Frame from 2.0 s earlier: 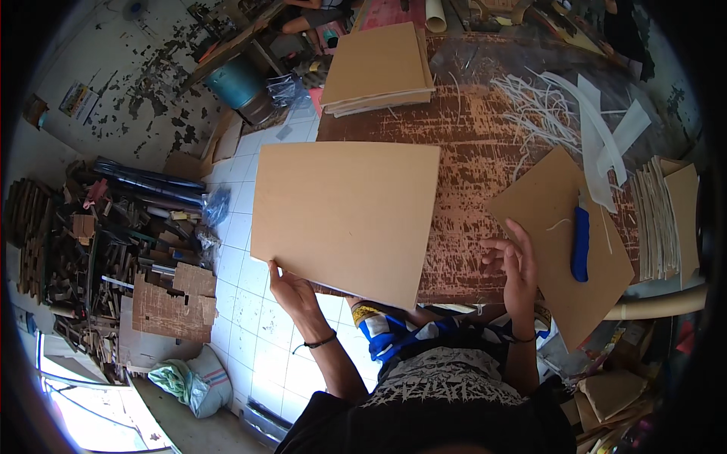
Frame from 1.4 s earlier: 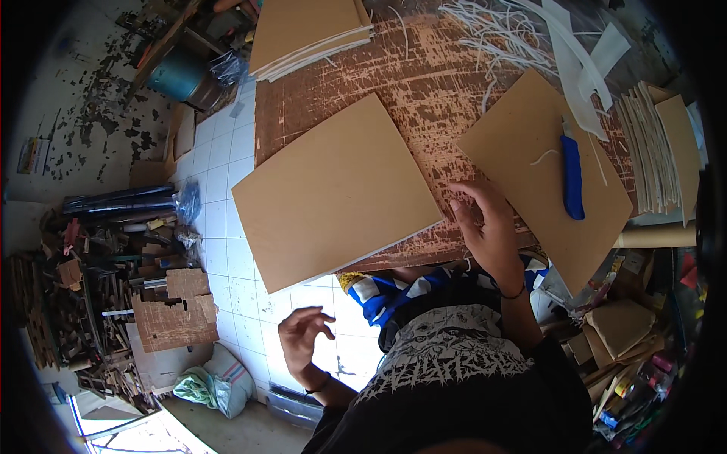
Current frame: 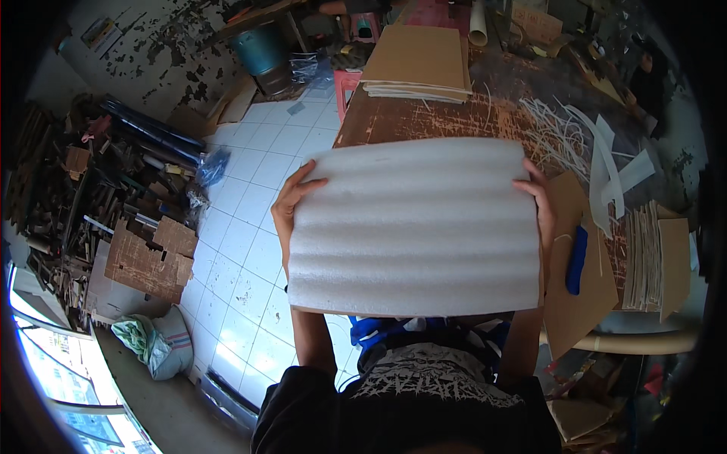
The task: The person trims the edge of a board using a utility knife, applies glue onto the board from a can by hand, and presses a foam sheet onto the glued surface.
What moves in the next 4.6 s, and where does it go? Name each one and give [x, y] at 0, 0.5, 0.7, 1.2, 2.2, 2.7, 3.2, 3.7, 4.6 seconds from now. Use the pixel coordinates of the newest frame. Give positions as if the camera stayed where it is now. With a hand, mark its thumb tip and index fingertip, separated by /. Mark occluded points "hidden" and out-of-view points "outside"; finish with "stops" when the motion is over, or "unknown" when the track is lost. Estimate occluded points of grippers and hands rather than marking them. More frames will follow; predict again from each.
brown rectangular board: [415, 314] [389, 297] [380, 291] [361, 277] [384, 233] [383, 226] [384, 228] [385, 228] [375, 265]
white foam sheet: [415, 227] [417, 207] [416, 207] [413, 206] [409, 192] [414, 197] [413, 194] [417, 194] [414, 202]
left hand: [337, 202]/[325, 183] [360, 280]/[359, 237] [360, 281]/[350, 244] [353, 277]/[328, 247] [358, 232]/[352, 214] [351, 191]/[344, 178] [348, 192]/[345, 176] [348, 192]/[345, 177] [300, 180]/[311, 170]
right hand: [513, 196]/[514, 180] [485, 231]/[481, 214] [412, 267]/[407, 248] [363, 260]/[364, 247] [413, 171]/[412, 180] [414, 181]/[414, 188] [413, 172]/[417, 175] [426, 169]/[426, 173] [401, 198]/[401, 204]

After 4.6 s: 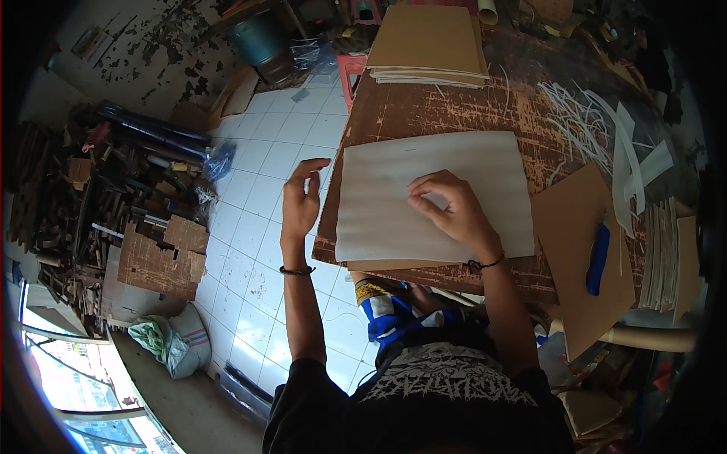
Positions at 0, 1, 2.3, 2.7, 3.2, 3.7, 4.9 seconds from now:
white foam sheet: [432, 195] [428, 200] [451, 194] [440, 198] stops
left hand: [307, 175]/[317, 164] [379, 278]/[381, 257] [358, 272]/[362, 265] [367, 278]/[366, 262] [365, 278]/[350, 259] [358, 276]/[349, 257] [375, 275]/[373, 267]
right hand: [417, 192]/[417, 198] [405, 272]/[402, 255] [421, 267]/[423, 229] [505, 244]/[527, 209] [525, 240]/[536, 220] [520, 240]/[531, 221] [530, 237]/[534, 222]

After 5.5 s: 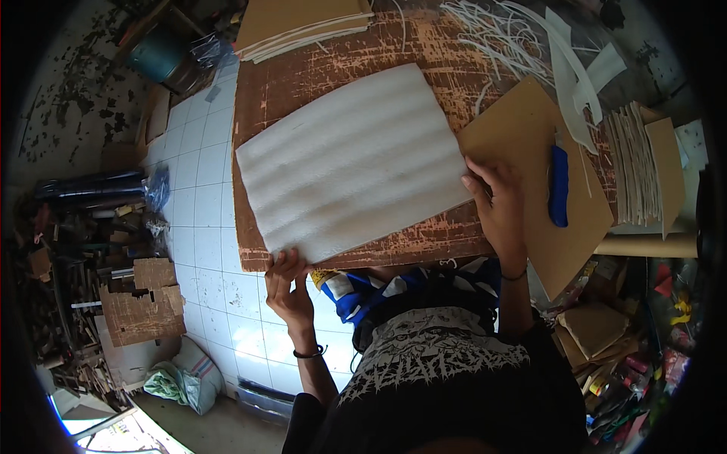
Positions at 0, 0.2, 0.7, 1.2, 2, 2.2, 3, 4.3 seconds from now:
brown rectangular board: hidden hidden hidden hidden hidden hidden [434, 197] [392, 208]
white foam sheet: [354, 163] [356, 163] [356, 162] [355, 163] [360, 160] [358, 160] [350, 156] [346, 141]
left hand: [308, 263]/[303, 261] [306, 267]/[301, 260] [309, 265]/[301, 264] [306, 267]/[300, 259] [311, 268]/[322, 247] [312, 268]/[322, 247] [406, 203]/[394, 179] [373, 154]/[366, 157]
right hand: [467, 179]/[468, 160] [468, 180]/[469, 161] [467, 178]/[470, 166] [468, 177]/[477, 177] [477, 172]/[485, 171] [477, 172]/[484, 171] [469, 191]/[464, 168] [425, 193]/[420, 175]

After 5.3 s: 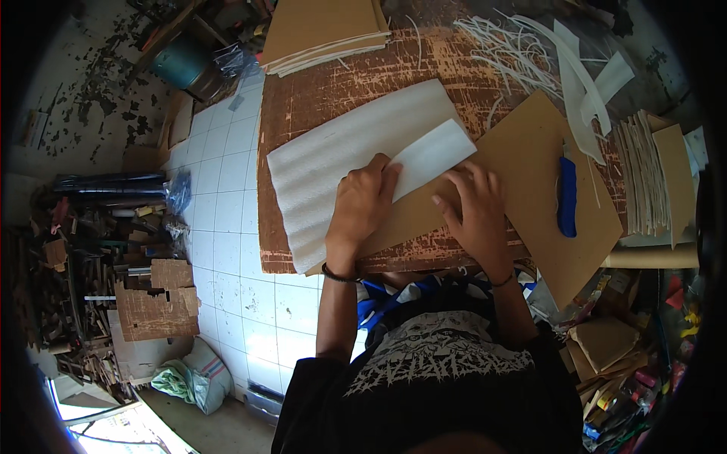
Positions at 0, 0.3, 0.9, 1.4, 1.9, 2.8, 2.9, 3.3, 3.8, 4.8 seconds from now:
brown rectangular board: [411, 213] [410, 205] [369, 174] [371, 172] [364, 180] [402, 241] stops
white foam sheet: [363, 157] [357, 156] [225, 149] [212, 155] [195, 170] [373, 176] stops
left hand: [396, 165]/[388, 166] [383, 149]/[373, 160] [166, 204]/[196, 206] [148, 211]/[177, 214] [135, 226]/[161, 212] [338, 211]/[310, 179] [347, 223]/[311, 185] [352, 207]/[311, 174] [340, 208]/[305, 168] [417, 244]/[398, 193]
right hand: [438, 200]/[451, 172] [433, 205]/[449, 175] [435, 204]/[450, 174] [435, 205]/[450, 175] [437, 203]/[450, 174] [482, 162]/[487, 134] [482, 163]/[486, 136] [483, 163]/[485, 139] [472, 163]/[479, 143] [467, 171]/[480, 152]

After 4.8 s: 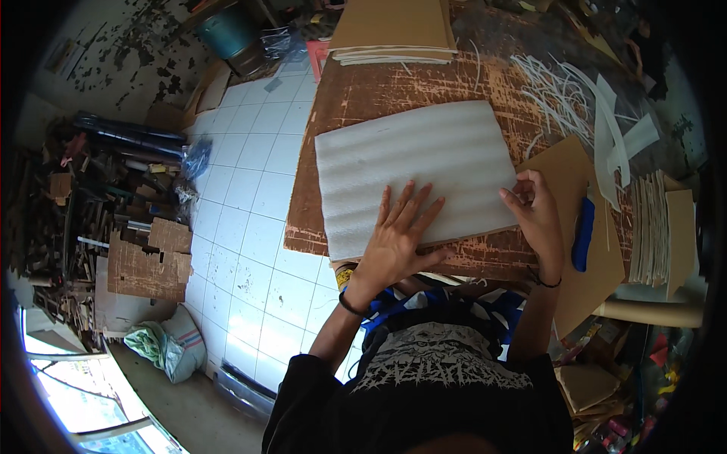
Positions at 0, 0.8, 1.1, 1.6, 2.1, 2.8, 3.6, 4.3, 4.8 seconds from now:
brown rectangular board: [471, 236] [471, 236] [471, 236] [471, 236] [471, 236] [396, 254] stops
left hand: [446, 250]/[440, 198] [341, 167]/[322, 149] [342, 168]/[323, 148] [342, 168]/[319, 145] [341, 166]/[319, 148] [336, 159]/[329, 143] [324, 153]/[321, 149] [321, 156]/[319, 150] [324, 163]/[319, 153]
right hand: [503, 192]/[516, 178] [335, 149]/[331, 132] [338, 144]/[331, 133] [334, 142]/[333, 133] [339, 140]/[336, 134] [346, 150]/[338, 140] [338, 148]/[337, 136] [334, 153]/[335, 139] [334, 155]/[340, 146]

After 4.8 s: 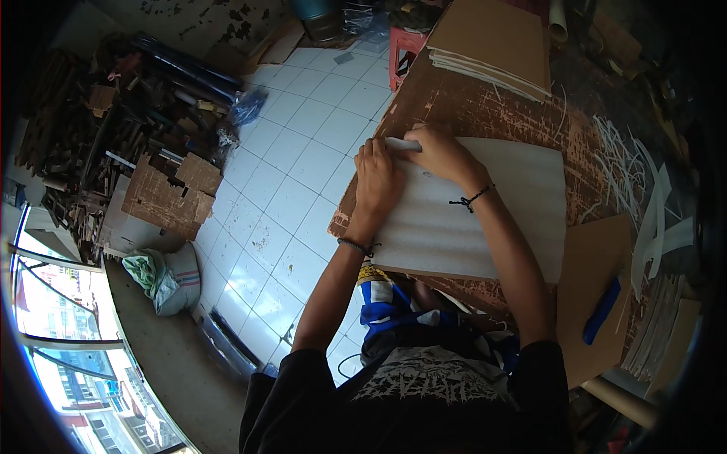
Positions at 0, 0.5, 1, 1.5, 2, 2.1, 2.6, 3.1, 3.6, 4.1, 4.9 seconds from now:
brown rectangular board: [432, 274] [431, 273] [418, 272] [459, 215] stops
white foam sheet: [471, 208] [472, 208] [459, 202] [506, 185] [515, 183] [518, 183] [517, 180] [476, 205] stops
left hand: [388, 157]/[386, 146] [386, 156]/[385, 137] [374, 152]/[393, 158] [446, 203]/[443, 173] [424, 181]/[423, 177] [424, 181]/[421, 177] [500, 198]/[480, 153] [439, 196]/[432, 167] [393, 193]/[393, 172] [418, 198]/[422, 178] [415, 274]/[402, 223]
right hand: [402, 154]/[409, 146] [404, 157]/[406, 140] [419, 117]/[417, 123] [474, 93]/[459, 108] [477, 90]/[461, 106] [475, 91]/[461, 106] [497, 87]/[463, 102] [445, 93]/[432, 117] [412, 136]/[419, 131] [406, 154]/[412, 134] [414, 136]/[413, 131]

